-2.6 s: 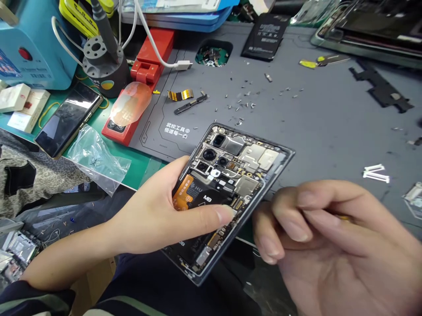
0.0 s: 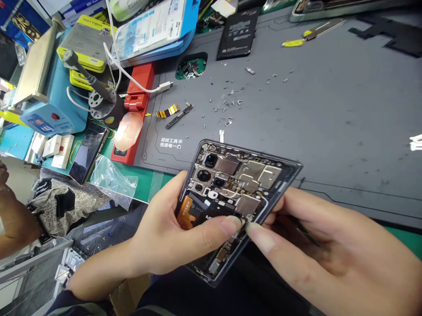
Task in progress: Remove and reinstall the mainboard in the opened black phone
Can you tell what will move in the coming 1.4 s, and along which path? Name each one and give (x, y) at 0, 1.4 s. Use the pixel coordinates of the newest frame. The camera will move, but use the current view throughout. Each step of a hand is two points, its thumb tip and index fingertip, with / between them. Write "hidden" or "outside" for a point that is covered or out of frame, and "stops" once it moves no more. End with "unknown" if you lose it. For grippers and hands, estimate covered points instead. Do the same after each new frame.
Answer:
left hand: (246, 257)/(239, 192) (247, 252)/(228, 191)
right hand: (237, 222)/(251, 228) (246, 223)/(260, 240)

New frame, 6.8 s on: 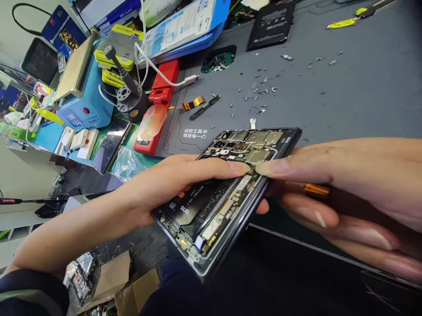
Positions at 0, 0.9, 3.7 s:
orange flex cable with silver connector: (316, 189) (315, 190) (309, 178)
left hand: (270, 185)/(264, 190) (251, 164)/(264, 195) (253, 157)/(254, 176)
right hand: (266, 153)/(314, 210) (250, 163)/(316, 216) (244, 153)/(302, 209)

